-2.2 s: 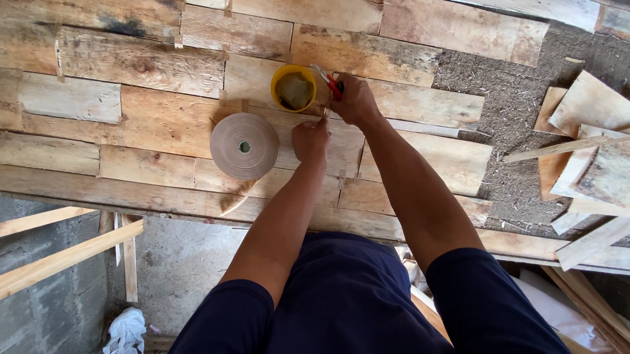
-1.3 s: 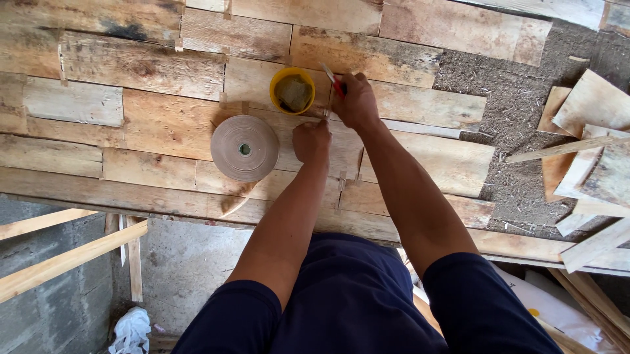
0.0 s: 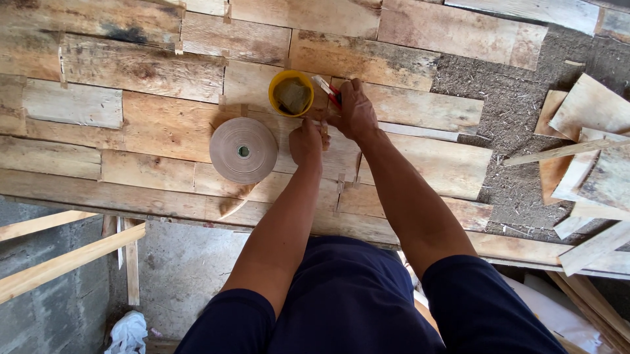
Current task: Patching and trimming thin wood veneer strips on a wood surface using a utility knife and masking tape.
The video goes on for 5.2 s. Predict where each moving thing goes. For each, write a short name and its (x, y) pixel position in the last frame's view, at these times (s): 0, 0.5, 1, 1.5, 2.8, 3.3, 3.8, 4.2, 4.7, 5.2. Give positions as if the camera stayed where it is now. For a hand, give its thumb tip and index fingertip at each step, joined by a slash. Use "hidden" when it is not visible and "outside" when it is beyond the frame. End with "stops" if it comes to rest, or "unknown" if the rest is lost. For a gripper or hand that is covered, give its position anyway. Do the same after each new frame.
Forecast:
red utility knife: (333, 95) (350, 106) (347, 124) (342, 124) (382, 141) (381, 143) (377, 122) (371, 120) stops
short strip of brown tape: (324, 131) (324, 140) (323, 141) (324, 139) (360, 152) (368, 156) (369, 142) stops
left hand: (306, 115)/(326, 131) (322, 129)/(323, 133) (322, 126)/(323, 130) (322, 125)/(323, 129) (360, 155)/(356, 149) (368, 156)/(361, 157) (371, 136)/(369, 148) (367, 136)/(368, 143) stops
right hand: (326, 122)/(341, 93) (350, 114)/(350, 103) (350, 127)/(344, 121) (340, 124)/(338, 120) (370, 151)/(373, 138) (374, 156)/(380, 143) (372, 134)/(380, 121) (366, 126)/(375, 119) stops

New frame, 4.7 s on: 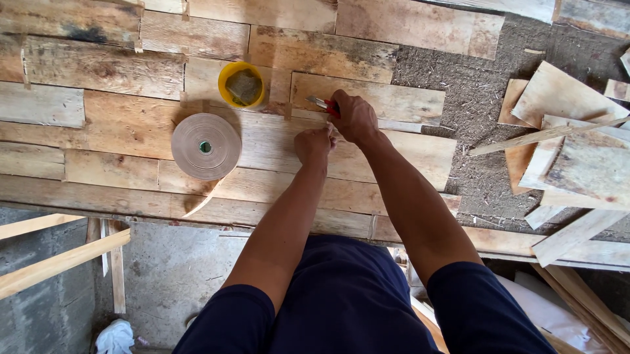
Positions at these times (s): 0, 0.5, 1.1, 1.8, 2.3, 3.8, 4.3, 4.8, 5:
red utility knife: (331, 108) (330, 107) (338, 100) (338, 100) (345, 99) (349, 125) (361, 162) (353, 200) (352, 203)
short strip of brown tape: (330, 131) (332, 132) (333, 130) (332, 131) (328, 133) (327, 139) (308, 143) (299, 158) (302, 181)
left hand: (330, 122)/(331, 134) (330, 123)/(332, 135) (332, 121)/(334, 137) (306, 122)/(330, 132) (326, 126)/(330, 130) (326, 127)/(327, 127) (299, 129)/(309, 129) (303, 163)/(300, 156) (304, 183)/(304, 180)
right hand: (328, 113)/(337, 106) (327, 113)/(336, 107) (335, 109)/(343, 97) (331, 118)/(342, 100) (343, 108)/(350, 95) (343, 125)/(345, 122) (360, 165)/(360, 159) (341, 205)/(342, 201) (337, 215)/(338, 203)

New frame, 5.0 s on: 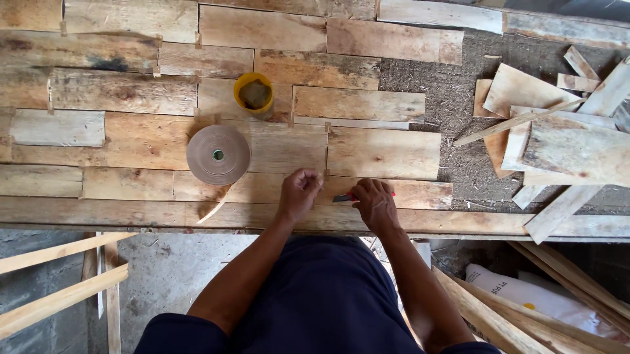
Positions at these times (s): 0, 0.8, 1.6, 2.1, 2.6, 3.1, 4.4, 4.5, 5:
short strip of brown tape: (317, 178) (311, 185) (307, 118) (294, 86) (295, 82) (298, 86) (294, 83) stops
left hand: (319, 179)/(318, 177) (310, 192)/(311, 186) (288, 197)/(279, 176) (291, 198)/(279, 176) (296, 195)/(280, 175) stops
right hand: (352, 204)/(351, 193) (311, 189)/(317, 174) (318, 112)/(320, 101) (304, 85)/(299, 73) (303, 83)/(299, 70) (300, 86)/(301, 75) (296, 89)/(297, 71) (295, 89)/(297, 71) (293, 91)/(291, 63)

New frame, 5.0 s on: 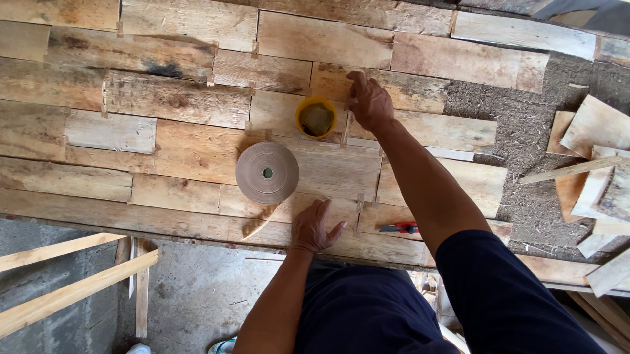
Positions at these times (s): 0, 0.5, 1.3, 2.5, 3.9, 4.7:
right hand: (348, 106)/(350, 77) (345, 112)/(348, 68) (347, 110)/(365, 54) (343, 113)/(363, 65) (371, 236)/(376, 216) (406, 244)/(401, 233)

